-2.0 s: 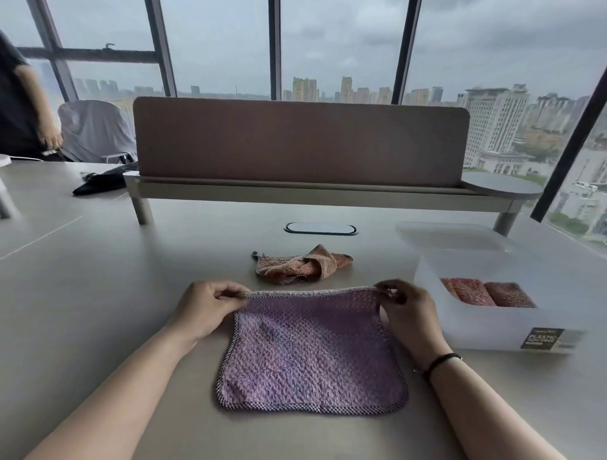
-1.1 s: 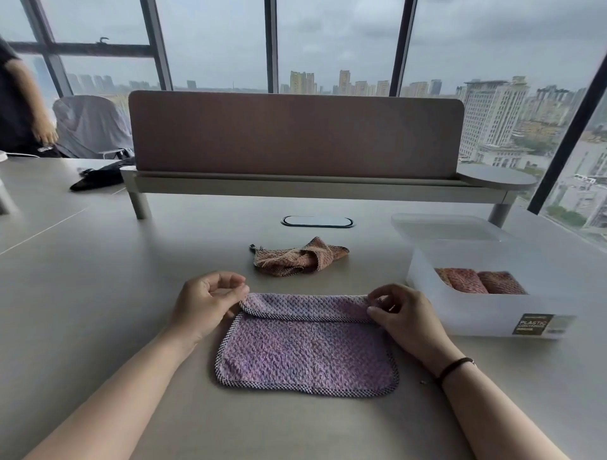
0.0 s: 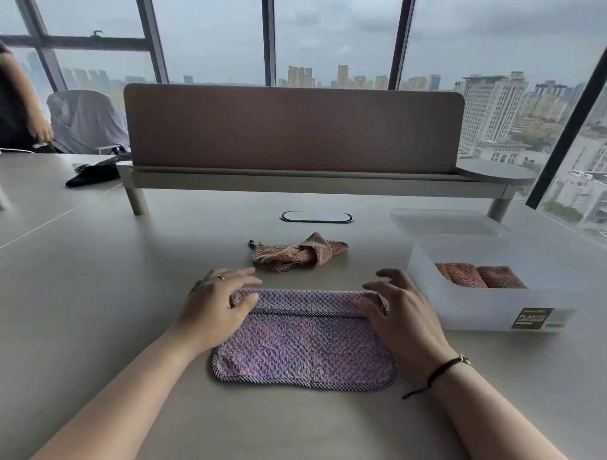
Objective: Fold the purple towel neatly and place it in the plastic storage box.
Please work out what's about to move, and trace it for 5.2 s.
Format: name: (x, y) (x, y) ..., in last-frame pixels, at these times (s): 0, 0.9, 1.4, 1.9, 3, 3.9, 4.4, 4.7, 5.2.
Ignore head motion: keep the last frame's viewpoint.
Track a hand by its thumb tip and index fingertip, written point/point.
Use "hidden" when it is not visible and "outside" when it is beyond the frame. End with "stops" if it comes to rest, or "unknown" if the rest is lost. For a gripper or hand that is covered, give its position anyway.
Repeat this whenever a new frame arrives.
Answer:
purple towel: (303, 339) (312, 331) (313, 320) (312, 314) (310, 312) (306, 327) (328, 328) (330, 332) (331, 342)
left hand: (258, 294)/(260, 283) (303, 346)/(296, 326) (301, 361)/(304, 351) (264, 310)/(262, 314) (303, 313)/(304, 288) (295, 317)/(280, 315) (312, 355)/(314, 343) (321, 394)/(329, 311) (324, 409)/(327, 317)
right hand: (362, 299)/(362, 287) (312, 373)/(326, 355) (315, 351)/(323, 353) (363, 314)/(370, 301) (303, 340)/(305, 305) (320, 318)/(337, 320) (315, 334)/(339, 285) (313, 349)/(323, 287) (334, 328)/(328, 300)

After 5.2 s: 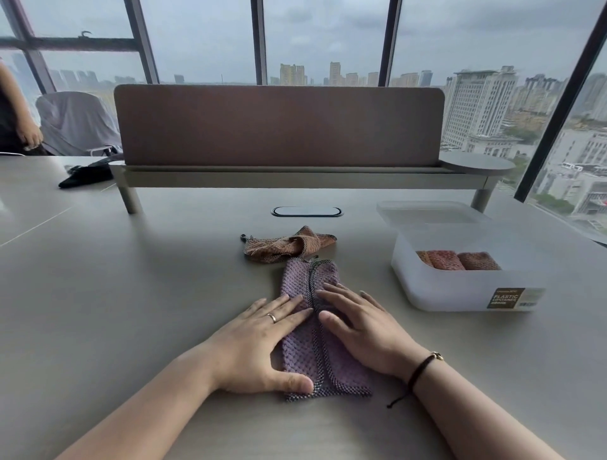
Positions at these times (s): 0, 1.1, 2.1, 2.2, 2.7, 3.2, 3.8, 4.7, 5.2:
purple towel: (318, 325) (319, 324) (318, 312) (316, 308) (315, 309) (316, 305) (313, 316) (313, 310) (315, 315)
left hand: (311, 384)/(314, 302) (308, 368)/(304, 355) (302, 336)/(310, 326) (308, 355)/(326, 342) (312, 369)/(325, 332) (300, 331)/(304, 322) (296, 317)/(288, 319) (316, 356)/(325, 311) (294, 337)/(308, 318)
right hand: (320, 311)/(316, 287) (339, 355)/(360, 359) (338, 328)/(339, 328) (326, 350)/(327, 343) (326, 343)/(327, 344) (352, 348)/(338, 330) (333, 317)/(341, 315) (321, 350)/(314, 308) (317, 369)/(319, 320)

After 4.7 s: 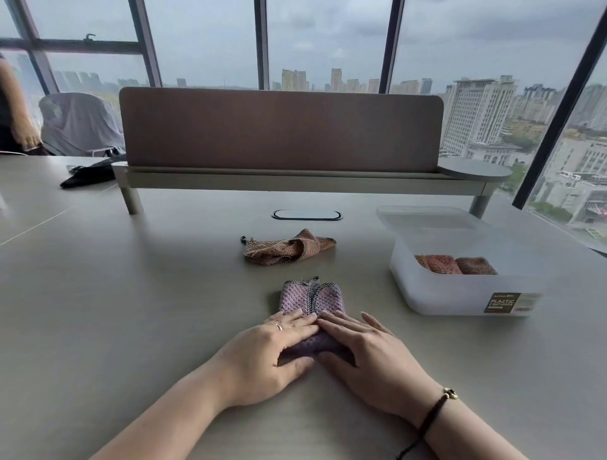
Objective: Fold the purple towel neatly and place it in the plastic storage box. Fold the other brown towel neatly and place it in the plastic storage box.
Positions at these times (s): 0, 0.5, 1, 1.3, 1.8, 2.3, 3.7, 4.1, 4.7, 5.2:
purple towel: (312, 311) (314, 316) (317, 314) (317, 315) (317, 312) (316, 314) (432, 252) (418, 267) (427, 263) (427, 263)
brown towel: (288, 248) (288, 248) (288, 248) (288, 248) (288, 248) (288, 248) (288, 248) (288, 248) (288, 248) (296, 266)
left hand: (314, 357)/(324, 313) (293, 338)/(307, 319) (301, 336)/(306, 322) (301, 318)/(295, 311) (304, 291)/(290, 290) (302, 294)/(286, 299) (432, 227)/(441, 231) (414, 254)/(418, 256) (332, 235)/(334, 226) (290, 287)/(293, 274)
right hand: (319, 351)/(313, 309) (315, 370)/(318, 321) (341, 337)/(338, 323) (336, 322)/(343, 319) (330, 295)/(342, 288) (333, 299)/(349, 304) (453, 263)/(445, 257) (442, 275)/(434, 272) (369, 254)/(355, 249) (297, 289)/(307, 252)

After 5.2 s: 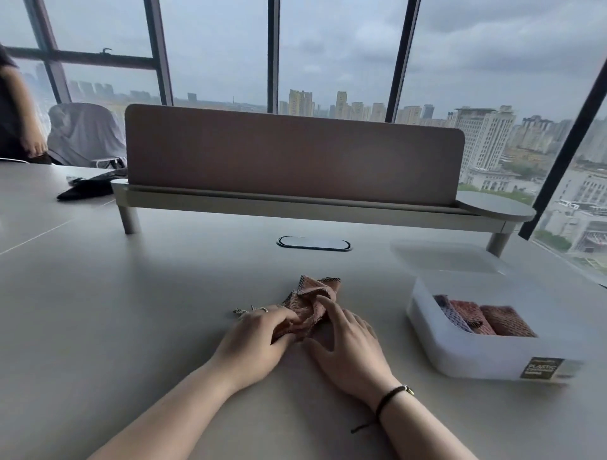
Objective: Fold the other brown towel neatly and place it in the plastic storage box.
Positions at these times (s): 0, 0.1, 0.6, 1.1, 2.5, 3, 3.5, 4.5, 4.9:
brown towel: (303, 307) (303, 309) (313, 318) (290, 317) (298, 381) (293, 377) (292, 388) (303, 372) (307, 362)
left hand: (296, 335)/(300, 319) (299, 335)/(306, 325) (273, 313)/(277, 311) (330, 363)/(330, 327) (246, 307)/(244, 304) (233, 316)/(235, 307) (236, 343)/(233, 337) (306, 377)/(308, 327) (323, 360)/(317, 311)
right hand: (305, 338)/(317, 294) (305, 336)/(313, 305) (349, 340)/(342, 336) (323, 334)/(341, 341) (360, 297)/(355, 295) (358, 314)/(356, 320) (352, 356)/(357, 358) (293, 365)/(314, 320) (316, 345)/(320, 307)

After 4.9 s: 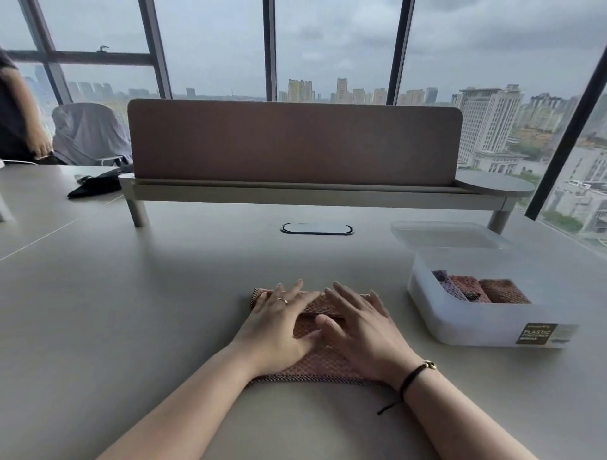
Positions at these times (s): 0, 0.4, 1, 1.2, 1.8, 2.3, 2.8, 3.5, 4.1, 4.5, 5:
brown towel: (313, 336) (316, 334) (316, 320) (314, 317) (314, 318) (322, 319) (319, 312) (320, 324) (322, 330) (322, 326) (322, 317)
left hand: (327, 332)/(320, 289) (317, 391)/(304, 369) (269, 325)/(279, 316) (256, 316)/(265, 307) (260, 311)/(253, 296) (291, 320)/(271, 320) (306, 314)/(288, 297) (315, 328)/(316, 297) (322, 348)/(316, 300) (326, 379)/(301, 367) (305, 339)/(302, 329)
right hand: (320, 317)/(323, 284) (324, 377)/(328, 361) (353, 356)/(345, 330) (368, 321)/(370, 323) (362, 319)/(394, 341) (362, 322)/(368, 310) (324, 357)/(338, 361) (312, 374)/(306, 374) (360, 373)/(336, 366) (338, 374)/(333, 361) (347, 333)/(359, 349)

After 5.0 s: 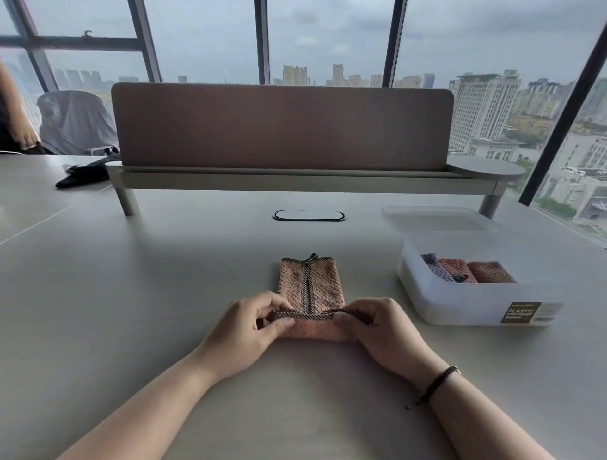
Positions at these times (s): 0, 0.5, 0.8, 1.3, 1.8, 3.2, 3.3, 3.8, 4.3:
left hand: (294, 321)/(291, 312) (291, 312)/(290, 305) (292, 311)/(291, 305) (296, 311)/(295, 304) (311, 337)/(318, 323) (285, 297)/(279, 298) (285, 299)/(279, 297) (285, 307)/(277, 299) (315, 345)/(315, 297)
right hand: (335, 315)/(348, 330) (326, 302)/(337, 304) (324, 298)/(339, 301) (324, 300)/(344, 299) (320, 334)/(319, 321) (326, 297)/(336, 292) (326, 300)/(336, 291) (326, 303)/(336, 297) (313, 326)/(305, 292)

